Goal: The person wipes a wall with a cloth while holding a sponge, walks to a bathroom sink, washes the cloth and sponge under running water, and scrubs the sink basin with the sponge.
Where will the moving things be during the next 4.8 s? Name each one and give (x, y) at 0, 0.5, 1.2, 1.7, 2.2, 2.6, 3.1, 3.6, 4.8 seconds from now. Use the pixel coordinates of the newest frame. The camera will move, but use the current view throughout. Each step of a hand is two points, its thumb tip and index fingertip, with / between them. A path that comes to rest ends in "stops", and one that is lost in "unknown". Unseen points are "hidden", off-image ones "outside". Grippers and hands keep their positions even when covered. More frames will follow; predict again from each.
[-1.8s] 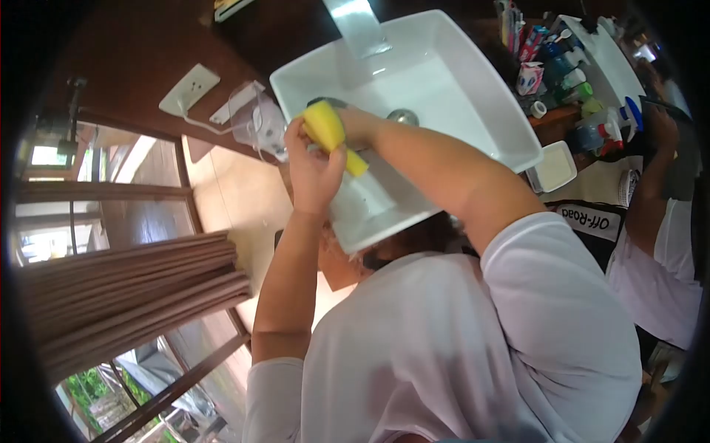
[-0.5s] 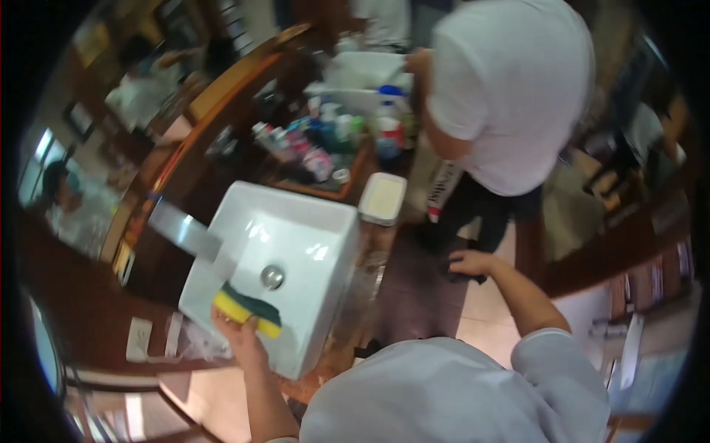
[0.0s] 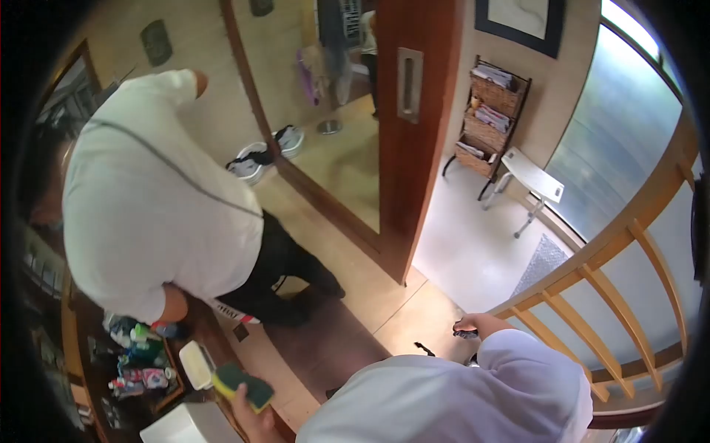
yellow and green sponge: (243, 388) (301, 287) (318, 221) (343, 196) (341, 207) (336, 223) (344, 228) (332, 185) (246, 139)
dark cloth: (465, 330) (450, 327) (442, 293) (447, 283) (452, 278) (449, 304) (449, 307) (457, 272) (283, 155)
left hand: (242, 386)/(234, 374) (307, 302)/(295, 275) (321, 233)/(315, 212) (346, 209)/(343, 188) (344, 217)/(342, 199) (334, 233)/(334, 219) (343, 233)/(345, 220) (338, 192)/(331, 183) (250, 138)/(246, 136)
right hand: (454, 330)/(461, 333) (439, 327)/(444, 332) (431, 289)/(435, 295) (438, 280)/(442, 285) (444, 274)/(447, 280) (442, 299)/(443, 307) (445, 297)/(447, 304) (450, 265)/(454, 269) (271, 155)/(276, 158)

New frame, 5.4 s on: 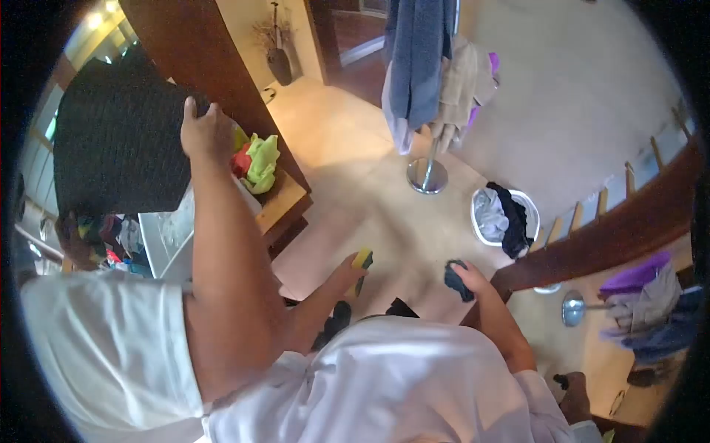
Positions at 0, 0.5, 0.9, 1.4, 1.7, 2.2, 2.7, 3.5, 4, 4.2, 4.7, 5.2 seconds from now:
yellow and green sponge: (362, 262) (360, 187) (325, 124) (289, 73) (295, 61) (315, 39) (380, 47) (408, 44) (412, 45) (406, 49) (383, 60) (405, 45)
dark cloth: (458, 280) (404, 248) (367, 129) (276, 82) (305, 76) (318, 48) (374, 52) (395, 46) (402, 46) (395, 50) (369, 56) (394, 44)
left hand: (366, 273)/(361, 254) (369, 194)/(355, 184) (336, 127)/(320, 121) (295, 76)/(282, 71) (300, 63)/(287, 58) (313, 42)/(313, 36) (347, 14)/(352, 13) outside outside (413, 17)/(419, 20) (422, 18)/(429, 22) (420, 18)/(426, 22)
right hand: (451, 264)/(450, 269) (497, 247)/(501, 251) (361, 119)/(356, 125) (288, 71)/(280, 83) (293, 62)/(283, 72) (311, 40)/(308, 49) (373, 46)/(379, 51) (403, 41)/(403, 47) (405, 41)/(409, 49) (400, 45)/(401, 52) (381, 53)/(379, 63) (402, 40)/(406, 49)

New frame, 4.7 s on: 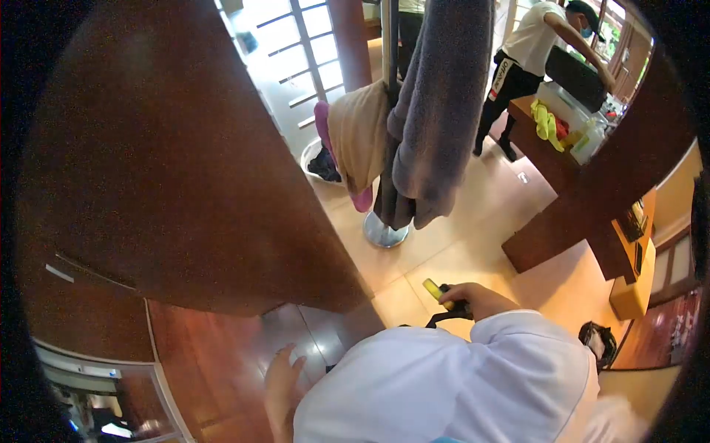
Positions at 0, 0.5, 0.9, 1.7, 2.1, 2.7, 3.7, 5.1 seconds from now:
yellow and green sponge: (437, 292) (403, 271) (438, 296) (464, 300) (477, 305) (471, 300) (453, 368) (509, 314)
dark cloth: (458, 307) (419, 292) (458, 312) (477, 316) (488, 321) (488, 310) (460, 386) (516, 336)
left hand: (302, 362)/(291, 347) (293, 392)/(284, 376) (329, 363)/(318, 349) (358, 323)/(349, 310) (359, 321)/(350, 310) (347, 330)/(339, 323) (304, 339)/(303, 337) (392, 285)/(390, 284)
right hand: (438, 304)/(441, 300) (404, 285)/(402, 269) (439, 307)/(440, 306) (464, 311)/(466, 310) (476, 314)/(477, 315) (467, 313)/(468, 309) (449, 379)/(457, 372) (507, 323)/(511, 316)

